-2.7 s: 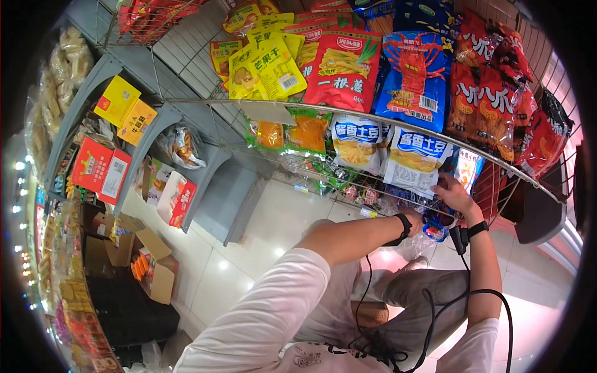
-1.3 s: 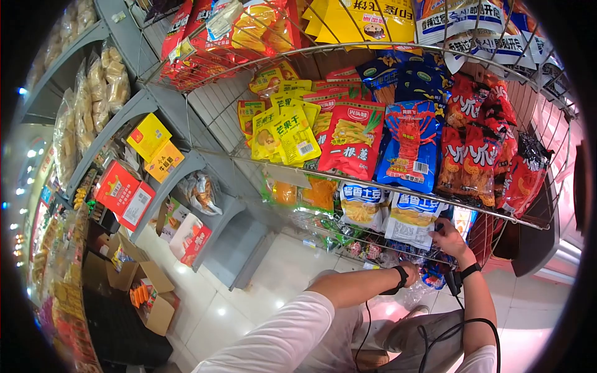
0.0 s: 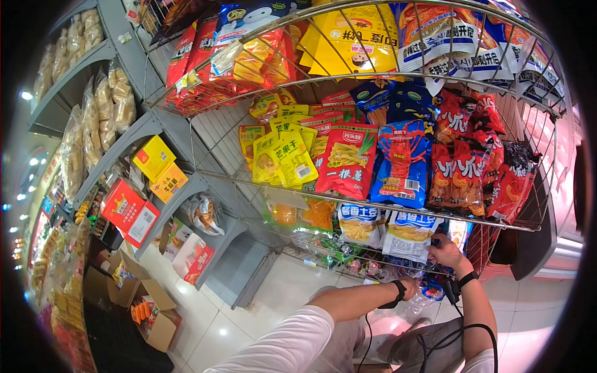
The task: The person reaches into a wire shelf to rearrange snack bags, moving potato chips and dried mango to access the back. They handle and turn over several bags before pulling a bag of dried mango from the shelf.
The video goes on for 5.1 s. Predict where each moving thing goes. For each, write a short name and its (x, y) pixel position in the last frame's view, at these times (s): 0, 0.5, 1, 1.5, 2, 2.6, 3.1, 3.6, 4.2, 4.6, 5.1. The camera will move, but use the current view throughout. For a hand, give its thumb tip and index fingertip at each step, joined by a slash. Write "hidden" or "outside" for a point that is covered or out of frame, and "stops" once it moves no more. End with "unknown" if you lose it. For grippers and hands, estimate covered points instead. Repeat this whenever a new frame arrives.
white and blue potato snack bag with printed label panel: (409, 234) (410, 234) (409, 234) (409, 234) (408, 234) (405, 234) (405, 233) (402, 232) (393, 239) (395, 239) (401, 232)
right hand: (428, 248)/(432, 239) (429, 248)/(432, 240) (429, 248)/(432, 240) (429, 248)/(432, 239) (427, 250)/(431, 238) (427, 250)/(431, 239) (427, 253)/(428, 249) (423, 254)/(425, 241) (417, 257)/(420, 240) (418, 253)/(423, 240) (422, 246)/(423, 250)

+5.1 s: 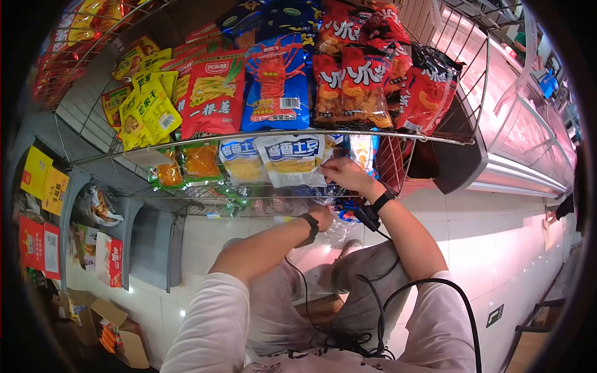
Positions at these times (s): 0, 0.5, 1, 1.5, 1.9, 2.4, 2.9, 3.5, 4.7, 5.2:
left hand: (322, 221)/(327, 216) (324, 222)/(325, 218) (325, 222)/(326, 219) (329, 222)/(328, 220) (333, 224)/(333, 221) (335, 221)/(333, 219) (333, 220)/(332, 217) stops
right hand: (322, 171)/(325, 175) (323, 175)/(329, 180) (324, 181)/(332, 185) (324, 181)/(331, 186) (324, 181)/(331, 186) (324, 182)/(332, 185) (323, 184)/(330, 185) (337, 169)/(340, 166) (351, 166)/(354, 153) (351, 163)/(360, 157)

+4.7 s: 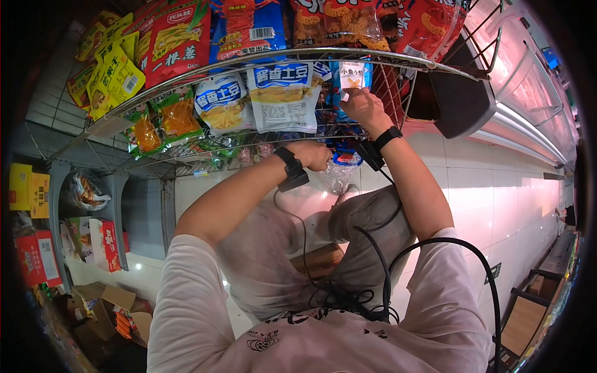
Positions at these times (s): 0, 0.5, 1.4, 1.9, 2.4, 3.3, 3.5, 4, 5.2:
right hand: (342, 104)/(345, 91) (342, 101)/(352, 95) (345, 95)/(351, 92) (342, 94)/(352, 96) (343, 93)/(354, 93) (343, 93)/(353, 87) (348, 87)/(351, 86) (343, 85)/(355, 76) (339, 92)/(355, 83)

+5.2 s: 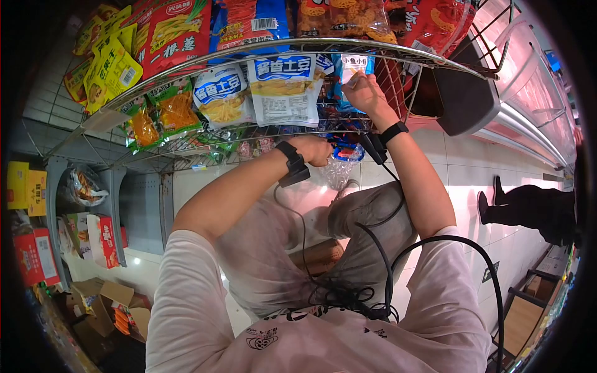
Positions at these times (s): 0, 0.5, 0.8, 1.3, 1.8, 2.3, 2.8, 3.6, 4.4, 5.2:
right hand: (342, 86)/(358, 78) (343, 87)/(359, 81) (345, 88)/(362, 79) (336, 86)/(343, 75) (318, 106)/(314, 92) (313, 108)/(314, 96) (317, 104)/(315, 99) (317, 104)/(321, 88) (311, 96)/(310, 80) (310, 96)/(313, 78)

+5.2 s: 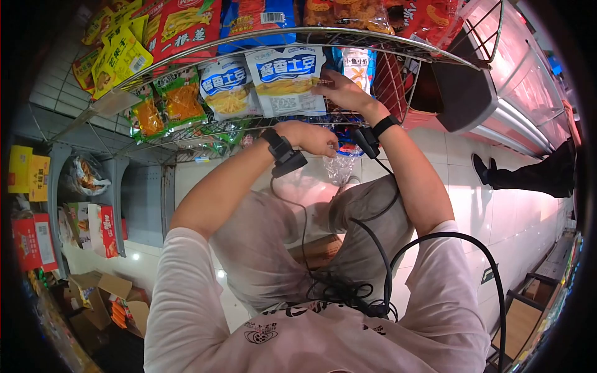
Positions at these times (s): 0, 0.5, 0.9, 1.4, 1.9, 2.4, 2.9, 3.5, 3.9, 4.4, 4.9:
white and blue potato snack bag: (229, 90) (229, 90) (229, 90) (229, 90) (231, 88) (235, 87) (238, 84) (240, 86) (239, 85) (239, 85) (246, 86)
left hand: (330, 156)/(332, 148) (311, 93)/(310, 87) (299, 91)/(299, 84) (289, 85)/(290, 81) (216, 76)/(209, 72) (225, 82)/(220, 94) (225, 73)/(222, 78) (250, 90)/(240, 83) (245, 83)/(236, 80) (242, 79)/(210, 76) (246, 64)/(226, 54)
right hand: (314, 89)/(317, 73) (326, 75)/(325, 65) (315, 58)/(310, 57) (322, 54)/(319, 60) (327, 52)/(330, 53) (329, 49)/(329, 54) (304, 73)/(318, 61) (303, 79)/(316, 63) (303, 81)/(316, 64) (303, 80)/(315, 67) (303, 82)/(313, 69)

